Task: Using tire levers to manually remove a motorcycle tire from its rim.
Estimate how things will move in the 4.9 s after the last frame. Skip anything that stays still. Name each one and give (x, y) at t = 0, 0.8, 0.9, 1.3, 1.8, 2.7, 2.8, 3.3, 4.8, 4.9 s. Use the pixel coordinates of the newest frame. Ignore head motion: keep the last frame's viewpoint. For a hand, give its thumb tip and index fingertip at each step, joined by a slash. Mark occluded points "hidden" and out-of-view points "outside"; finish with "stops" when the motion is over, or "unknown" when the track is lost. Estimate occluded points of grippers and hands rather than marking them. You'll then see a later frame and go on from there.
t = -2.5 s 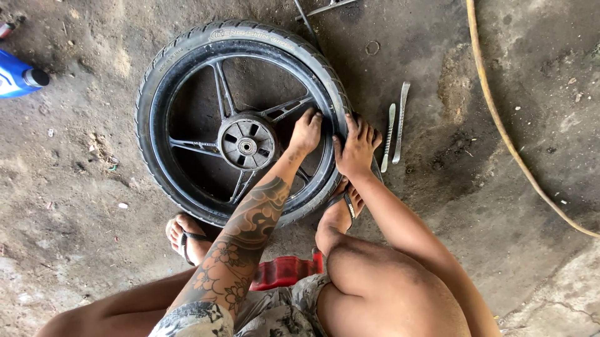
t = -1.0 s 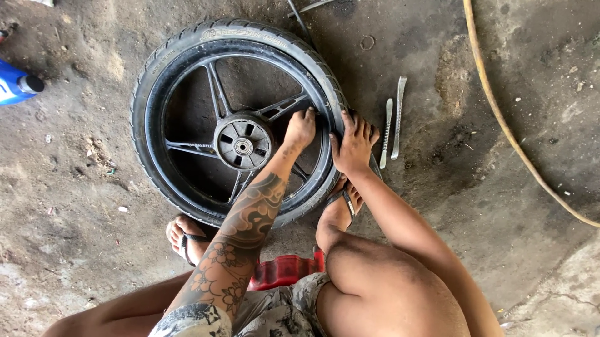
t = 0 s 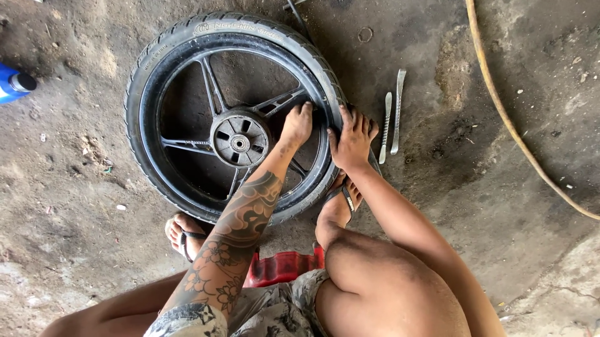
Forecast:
motorcycle wheel with tire: (234, 121) (234, 121) (234, 121) (234, 121) (237, 120) (240, 122) (236, 128) (232, 120) (229, 106) (227, 112)
long flat-tipped tire lever: (397, 111) (397, 111) (397, 111) (397, 111) (397, 111) hidden hidden hidden (414, 203) (384, 208)
left hand: (311, 103)/(310, 109) (308, 106)/(310, 114) (305, 106)/(309, 112) (310, 121)/(311, 114) (147, 168)/(140, 169) (129, 146)/(140, 153) (108, 124)/(103, 129) (130, 85)/(120, 90) (282, 205)/(273, 202) (314, 228)/(318, 225)
right hand: (328, 128)/(341, 104) (327, 130)/(340, 105) (327, 129)/(340, 106) (326, 128)/(342, 107) (337, 110)/(350, 103) (273, 13)/(280, 4) (277, 18)/(283, 12) (216, 1)/outside (420, 231)/(414, 202) (398, 239)/(387, 214)

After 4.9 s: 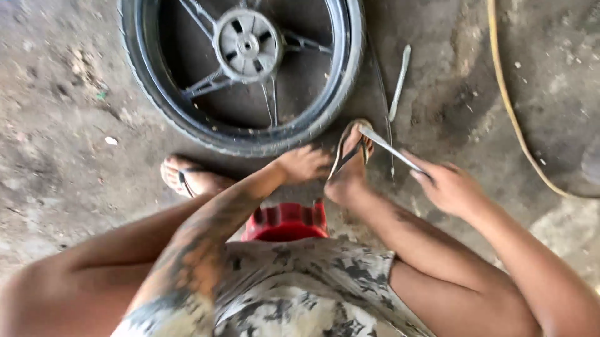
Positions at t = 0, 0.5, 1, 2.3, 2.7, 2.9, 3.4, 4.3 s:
motorcycle wheel with tire: (244, 42) (239, 53) (236, 55) (237, 50) (240, 51) (235, 50) (236, 62) (240, 50)
long flat-tipped tire lever: (397, 153) (348, 131) (340, 122) (292, 68) (358, 138) (342, 143) (343, 135) (317, 96)
left hand: (323, 173)/(327, 170) (326, 163)/(327, 154) (325, 164)/(323, 157) (267, 120)/(262, 109) (319, 163)/(320, 159) (324, 164)/(319, 161) (328, 166)/(323, 162) (331, 165)/(325, 157)
right hand: (414, 174)/(402, 154) (366, 150)/(353, 137) (386, 67)/(381, 59) (266, 30)/(271, 30) (386, 136)/(378, 146) (354, 165)/(357, 145) (357, 149)/(349, 138) (302, 69)/(311, 83)

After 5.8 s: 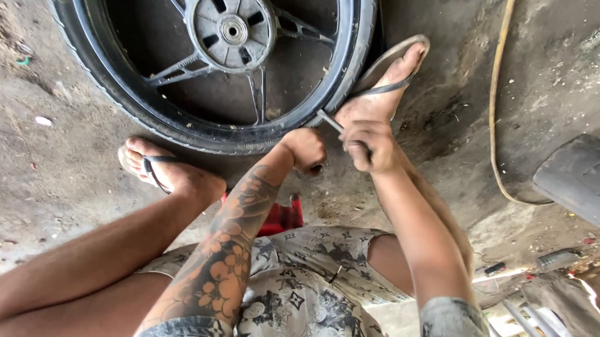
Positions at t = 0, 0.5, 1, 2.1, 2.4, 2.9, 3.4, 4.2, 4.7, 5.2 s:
motorcycle wheel with tire: (223, 36) (220, 41) (218, 31) (209, 15) (201, 27) (205, 13) (206, 7) outside (191, 7) (171, 14)
long flat-tipped tire lever: (341, 130) (285, 56) hidden (277, 91) (283, 84) (285, 77) (283, 71) (273, 49) (277, 65) (256, 63)
left hand: (319, 169)/(312, 160) (316, 174)/(310, 164) (296, 126)/(293, 129) (277, 26)/outside (259, 20)/outside (256, 19)/outside (255, 11)/outside (252, 3)/outside (269, 18)/outside (240, 5)/outside
right hand: (346, 139)/(342, 151) (260, 35)/(279, 57) outside (282, 124)/(318, 123) (415, 56)/(380, 32) (325, 17)/(366, 1) outside outside outside outside

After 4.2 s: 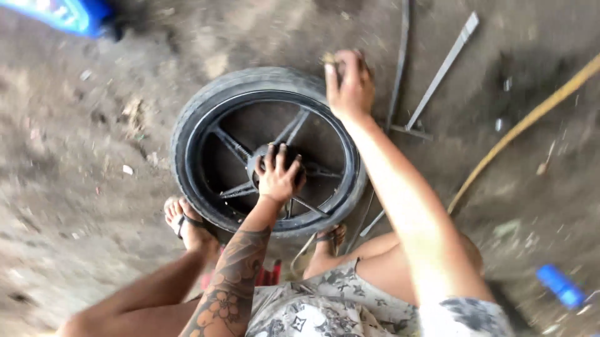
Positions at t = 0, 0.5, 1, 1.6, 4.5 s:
motorcycle wheel with tire: (270, 153) (258, 155) (237, 163) (247, 167) (270, 206)
long flat-tipped tire lever: (307, 205) (305, 207) (294, 209) (290, 211) (298, 216)
left hand: (305, 172)/(300, 157) (310, 176)/(304, 159) (298, 174)/(300, 161) (287, 171)/(288, 157) (286, 188)/(278, 164)
right hand: (330, 65)/(336, 60) (283, 55)/(285, 44) (211, 60)/(214, 51) (167, 120)/(160, 110) (306, 223)/(306, 221)

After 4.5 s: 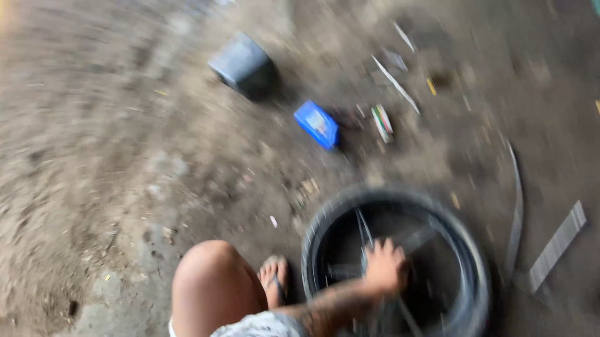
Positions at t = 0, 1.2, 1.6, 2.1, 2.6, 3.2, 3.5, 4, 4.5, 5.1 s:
motorcycle wheel with tire: (396, 267) (385, 244) (382, 243) (380, 258) stops
long flat-tipped tire lever: (407, 314) (419, 309) (419, 307) outside outside outside outside outside outside outside
left hand: (405, 272)/(401, 251) (411, 255)/(414, 247) (412, 256)/(413, 246) outside outside (473, 332)/(487, 335) outside outside outside outside

